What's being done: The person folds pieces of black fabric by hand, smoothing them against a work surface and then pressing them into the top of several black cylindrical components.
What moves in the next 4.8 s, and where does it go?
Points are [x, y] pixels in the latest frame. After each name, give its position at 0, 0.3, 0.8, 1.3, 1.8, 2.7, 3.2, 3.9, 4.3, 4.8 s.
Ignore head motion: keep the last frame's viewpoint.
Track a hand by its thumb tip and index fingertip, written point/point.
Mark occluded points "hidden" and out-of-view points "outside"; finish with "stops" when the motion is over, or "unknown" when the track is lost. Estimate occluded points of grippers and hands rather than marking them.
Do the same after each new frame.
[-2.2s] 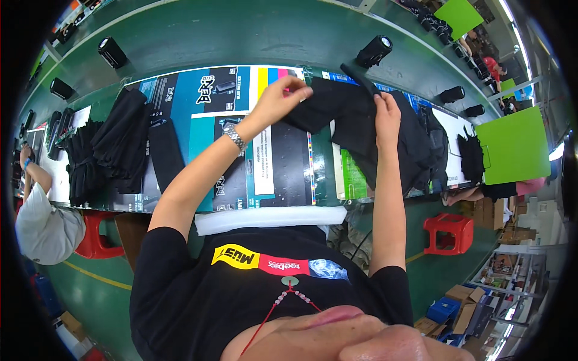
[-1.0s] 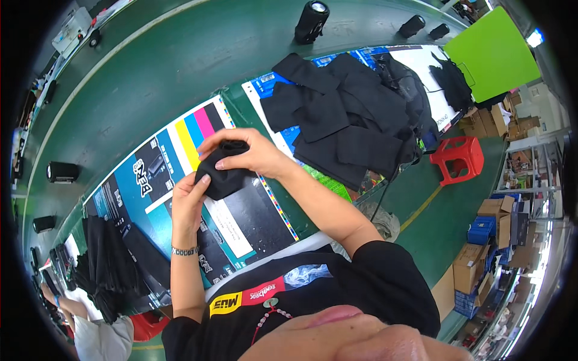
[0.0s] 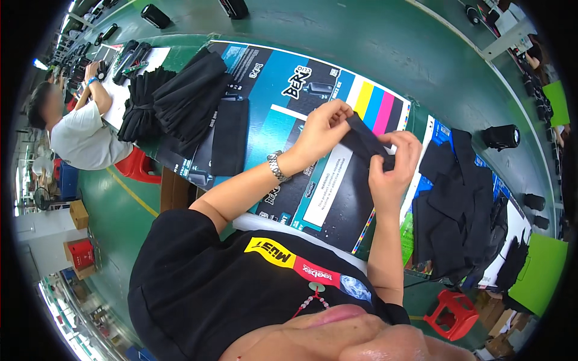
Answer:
black fabric sleeve: [366, 142] [373, 134] [366, 144] [363, 161] [371, 188] [371, 211] [361, 190] [351, 155] [355, 185] [332, 171]
left hand: [347, 123]/[350, 116] [353, 122]/[365, 118] [344, 109]/[355, 113] [338, 143]/[332, 142] [363, 160]/[362, 153] [336, 223]/[336, 212] [353, 188]/[343, 182] [326, 114]/[342, 115] [329, 157]/[338, 160] [331, 119]/[335, 124]
right hand: [386, 153]/[388, 140] [397, 133]/[406, 126] [387, 140]/[374, 130] [397, 179]/[378, 164] [385, 210]/[384, 203] [410, 219]/[395, 213] [417, 169]/[396, 174] [403, 145]/[389, 141] [362, 165]/[351, 153] [359, 163]/[351, 166]

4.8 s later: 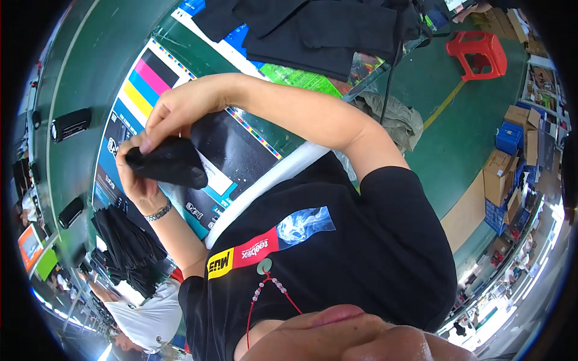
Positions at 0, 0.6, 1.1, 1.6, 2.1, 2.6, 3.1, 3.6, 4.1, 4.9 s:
black fabric sleeve: [169, 162] [85, 132] [74, 92] [81, 83] [100, 74] [74, 69] [77, 51] [83, 39] [95, 24] hidden
black cylindrical speaker: [70, 125] [70, 125] [70, 125] [70, 125] [72, 99] [43, 129] [53, 105] [58, 90] [70, 62] [74, 71]
left hand: [124, 156]/[136, 144] [71, 148]/[76, 134] [66, 103]/[69, 102] [66, 83]/[72, 78] [79, 84]/[83, 82] [61, 106]/[60, 83] [72, 55]/[79, 50] [71, 49]/[70, 51] [60, 57]/[77, 34] [80, 117]/[90, 101]
right hand: [151, 148]/[165, 144] [75, 113]/[79, 113] [77, 74]/[77, 77] [83, 67]/[85, 71] [101, 62]/[107, 61] [68, 74]/[79, 69] [87, 74]/[77, 48] [85, 61]/[99, 33] outside/[96, 17] outside

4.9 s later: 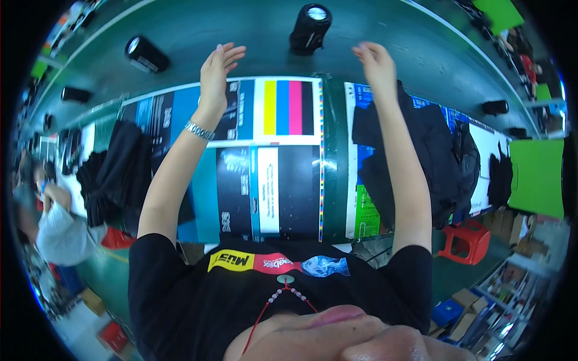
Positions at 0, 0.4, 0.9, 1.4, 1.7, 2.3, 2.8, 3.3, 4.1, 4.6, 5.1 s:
flat black fabric piece: hidden [180, 178] [134, 149] [147, 134] [159, 159] stops
black fabric sleeve: hidden hidden hidden [394, 174] [325, 137] [289, 133] [320, 128] [322, 111] [358, 96] [368, 87] [344, 118]
left hand: [222, 44]/[235, 43] [185, 164]/[174, 163] [134, 159]/[134, 147] [188, 130]/[172, 112] [287, 149]/[289, 122] [268, 126]/[267, 108] [290, 143]/[292, 132] [281, 131]/[274, 123] [311, 126]/[306, 120] [290, 119]/[296, 107] [285, 136]/[290, 126]
right hand: [360, 46]/[359, 44] [329, 137]/[324, 134] [340, 150]/[340, 142] [413, 148]/[417, 140] [331, 130]/[338, 123] [292, 147]/[309, 146] [292, 153]/[316, 154] [293, 139]/[306, 145] [350, 106]/[341, 100] [356, 108]/[341, 98] [335, 151]/[316, 131]

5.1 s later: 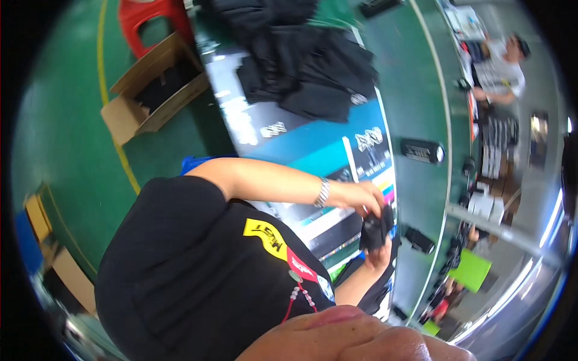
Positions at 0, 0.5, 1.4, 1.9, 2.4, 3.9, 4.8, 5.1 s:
black fabric sleeve: [376, 227] [360, 216] [336, 219] [366, 214] [419, 190] [399, 178] [416, 189] [416, 189]
black cylindrical speaker: [423, 151] [423, 151] [423, 151] [423, 151] [423, 151] [414, 194] [432, 202] [428, 194]
left hand: [378, 216]/[381, 213] [377, 213]/[371, 214] [375, 237]/[365, 221] [409, 226]/[401, 220] [433, 188]/[431, 185] [416, 176]/[413, 171] [449, 171]/[440, 198] [441, 158]/[440, 186]
right hand: [380, 247]/[375, 224] [399, 212]/[391, 206] [385, 242]/[371, 242] [407, 234]/[397, 227] [434, 201]/[436, 196] [409, 198]/[408, 193] [423, 204]/[423, 190] [429, 199]/[419, 180]

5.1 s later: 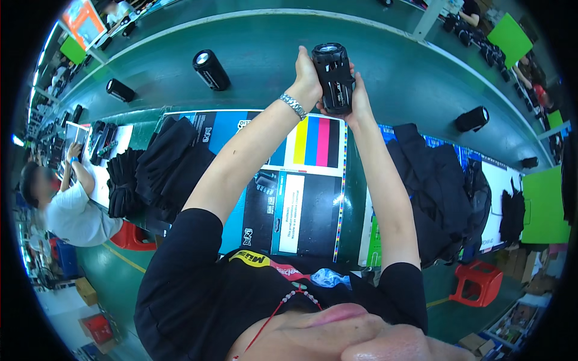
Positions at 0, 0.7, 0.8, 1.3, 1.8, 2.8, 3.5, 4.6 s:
black fabric sleeve: [347, 83] [360, 44] [352, 50] [358, 74] [380, 80] hidden hidden hidden
black cylindrical speaker: [333, 79] [344, 72] [356, 77] [366, 90] [377, 95] [392, 99] [427, 121] [427, 121]
black fabric sleeve: hidden hidden hidden hidden hidden [384, 167] [373, 159] [322, 145]
left hand: [304, 46]/[343, 52] [286, 67]/[301, 66] [293, 52]/[303, 55] [373, 66]/[360, 72] [382, 77]/[380, 72] [379, 64]/[388, 79] [365, 141]/[365, 140] [310, 151]/[312, 153]
right hand: [359, 71]/[327, 80] [344, 58]/[371, 55] [342, 67]/[371, 57] [362, 80]/[387, 75] [361, 82]/[371, 77] [404, 80]/[397, 83] [384, 163]/[390, 147] [324, 164]/[331, 161]

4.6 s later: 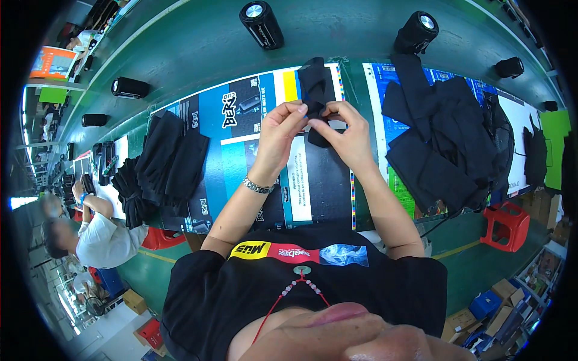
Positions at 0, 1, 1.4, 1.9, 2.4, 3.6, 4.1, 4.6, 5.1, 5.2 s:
black fabric sleeve: [316, 97] [326, 101] [351, 93] [360, 152] [345, 163] [364, 7] [388, 2] [378, 14] [385, 21] [406, 31]
black cylindrical speaker: [262, 25] [262, 25] [262, 25] [262, 25] [262, 25] [262, 25] [369, 20] [362, 20] [362, 20] [389, 73]
left hand: [300, 108]/[302, 109] [285, 108]/[271, 100] [311, 107]/[315, 98] [308, 136]/[324, 153] [303, 172]/[306, 175] [309, 4]/[313, 9] [358, 3]/[365, 5] outside [377, 15]/[382, 14] [377, 37]/[390, 28]
right hand: [318, 118]/[326, 113] [323, 114]/[322, 102] [357, 95]/[357, 86] [384, 132]/[371, 156] [351, 129]/[343, 149] outside outside outside [404, 4]/[399, 2] [427, 15]/[421, 11]

